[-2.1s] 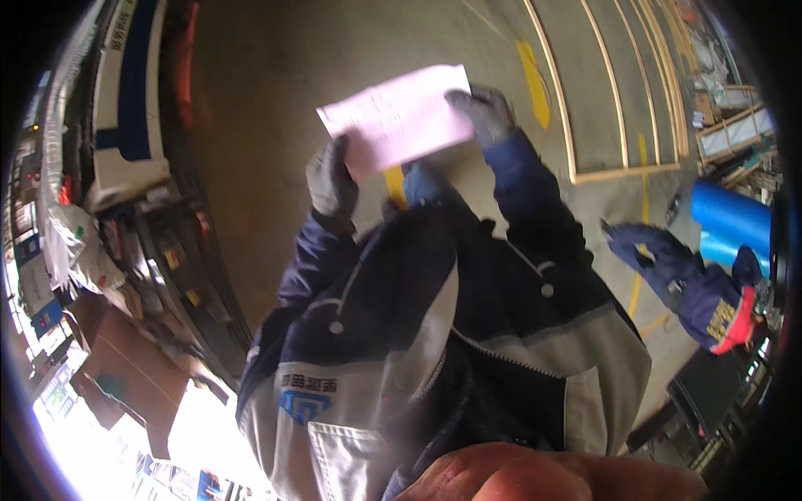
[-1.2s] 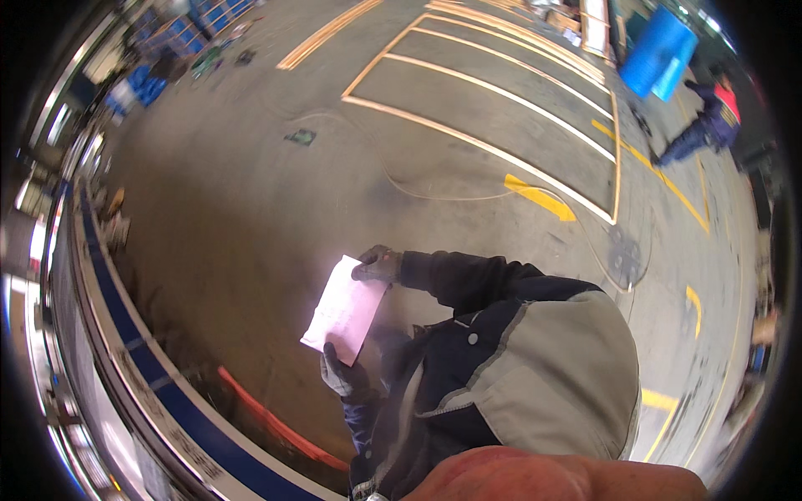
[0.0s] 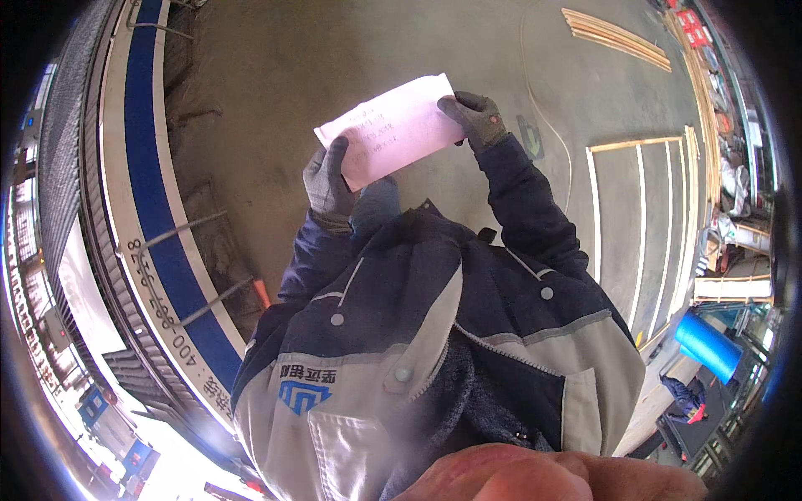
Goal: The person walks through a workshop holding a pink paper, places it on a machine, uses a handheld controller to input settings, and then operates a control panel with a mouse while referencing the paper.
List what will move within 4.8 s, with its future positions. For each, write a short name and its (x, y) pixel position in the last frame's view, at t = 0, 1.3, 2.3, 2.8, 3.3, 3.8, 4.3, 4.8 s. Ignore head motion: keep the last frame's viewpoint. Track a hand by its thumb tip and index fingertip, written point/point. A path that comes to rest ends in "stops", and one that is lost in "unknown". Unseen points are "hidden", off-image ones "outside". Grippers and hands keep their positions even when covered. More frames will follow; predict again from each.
pink paper sheet: (391, 129) (583, 291) outside outside outside hidden hidden hidden
left hand: (335, 144)/(348, 137) (531, 271)/(535, 264) outside outside outside unknown
right hand: (442, 100)/(438, 104) (616, 272)/(602, 262) outside outside outside unknown

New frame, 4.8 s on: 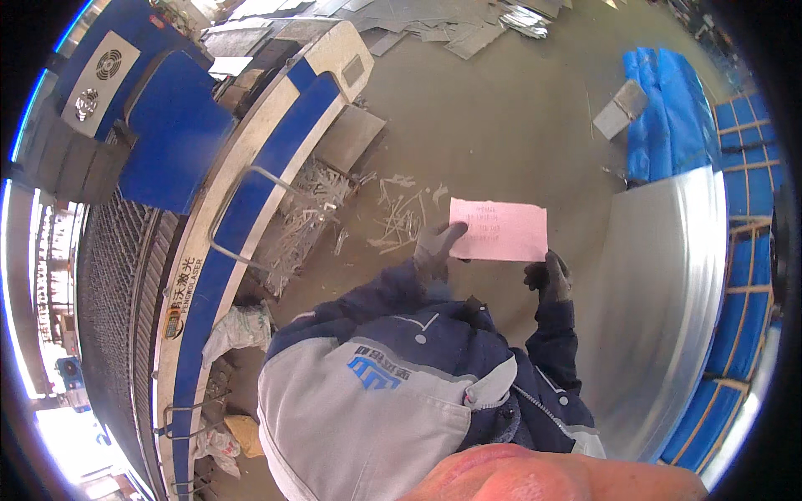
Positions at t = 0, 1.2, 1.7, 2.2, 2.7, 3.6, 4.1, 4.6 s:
pink paper sheet: (499, 230) outside outside (259, 3) (242, 30) (235, 12) stops
long narrow metal strip: hidden (189, 35) (189, 35) (189, 35) (189, 35) (185, 34) (212, 2) (227, 1)
left hand: (462, 228)/(468, 235) outside outside (260, 0)/(264, 4) (246, 27)/(248, 34) (258, 3)/(262, 7) (215, 12)/(217, 18) outside/(231, 1)
right hand: (549, 253)/(538, 252) outside outside outside outside (213, 29)/(212, 32) outside outside

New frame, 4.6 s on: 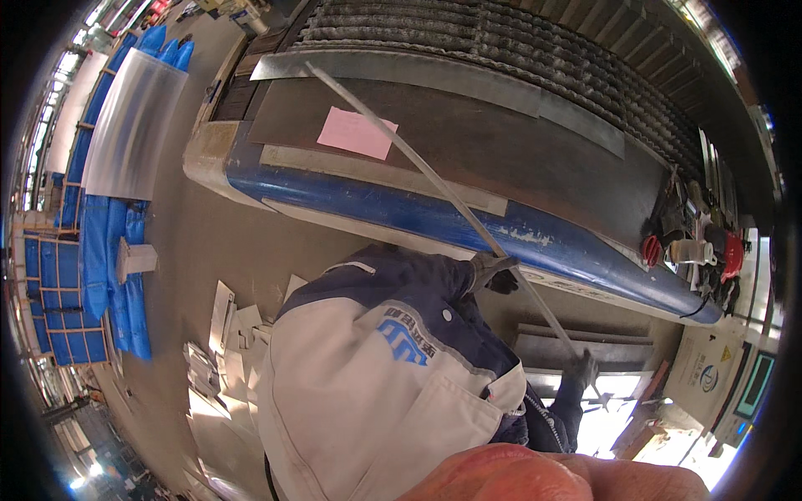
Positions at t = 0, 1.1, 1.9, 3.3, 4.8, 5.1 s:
long narrow metal strip: (461, 207) (415, 102) (464, 91) (466, 67) (382, 52) (382, 52)
left hand: (516, 263)/(511, 272) (300, 81)/(293, 73) (311, 82)/(300, 66) (415, 68)/(416, 52) (213, 254)/(214, 250) (216, 278)/(220, 277)
right hand: (573, 360)/(586, 351) (470, 146)/(475, 141) (514, 122)/(515, 110) (532, 102)/(537, 91) (232, 184)/(235, 174) (232, 170)/(240, 174)

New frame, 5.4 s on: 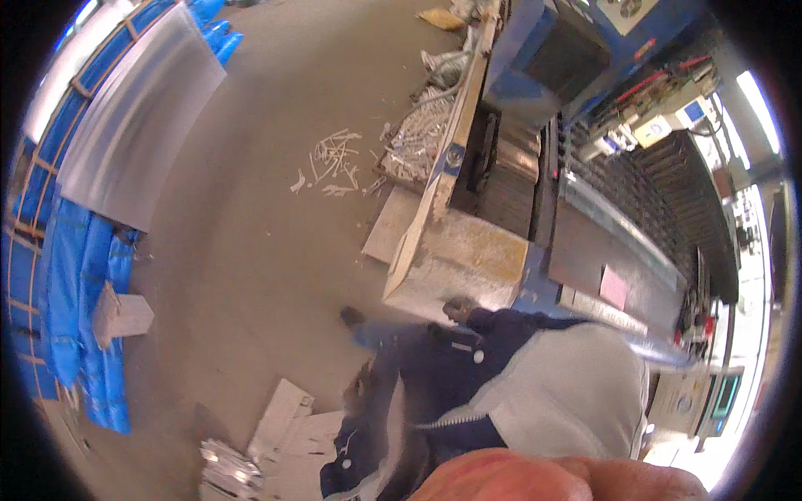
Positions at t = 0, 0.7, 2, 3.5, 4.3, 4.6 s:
left hand: (365, 378)/(358, 371) (270, 283)/(274, 281) (256, 109)/(254, 115) outside outside outside
right hand: (443, 310)/(445, 312) (402, 323)/(399, 329) (359, 101)/(366, 106) (485, 9)/(487, 19) outside outside

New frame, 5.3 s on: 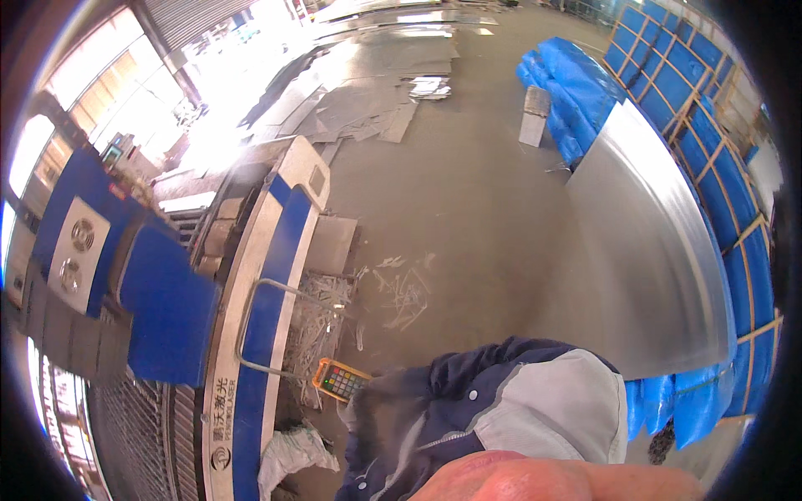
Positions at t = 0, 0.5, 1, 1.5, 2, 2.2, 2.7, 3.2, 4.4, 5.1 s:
orange handheld keypad controller: (342, 381) (339, 357) (364, 371) (420, 463) (421, 472) (414, 471) stops
left hand: (357, 393)/(353, 384) (354, 368)/(357, 362) (373, 378)/(373, 370) (429, 456)/(420, 451) (430, 463)/(419, 461) (422, 464)/(414, 459) (418, 468)/(410, 464) (425, 476)/(420, 466) (417, 472)/(407, 470) (419, 469)/(410, 465)
right hand: (365, 386)/(368, 393) (364, 365)/(365, 363) (378, 379)/(378, 377) (429, 449)/(428, 449) (430, 456)/(428, 456) (424, 457)/(424, 456) (422, 460)/(422, 459) stops

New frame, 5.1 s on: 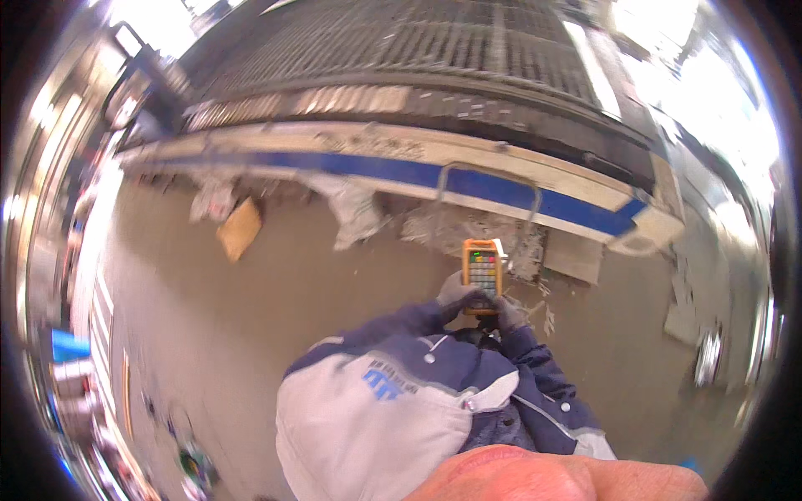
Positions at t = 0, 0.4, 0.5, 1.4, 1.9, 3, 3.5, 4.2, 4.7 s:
orange handheld keypad controller: (482, 276) (512, 283) (537, 288) (640, 321) (693, 296) (715, 191) (694, 146) (678, 116) (670, 108)
left hand: (483, 291)/(485, 276) (511, 300)/(517, 288) (534, 303)/(540, 292) (638, 326)/(640, 321) (693, 303)/(692, 297) (718, 197)/(713, 193) (699, 152)/(692, 146) (684, 116)/(676, 117) (663, 111)/(655, 104)
right hand: (491, 296)/(483, 298) (517, 305)/(508, 303) (540, 309)/(531, 306) (736, 366)/(744, 344) (766, 310)/(769, 290) (725, 202)/(717, 204) (703, 150)/(695, 153) (687, 119)/(680, 124) (679, 109)/(673, 114)

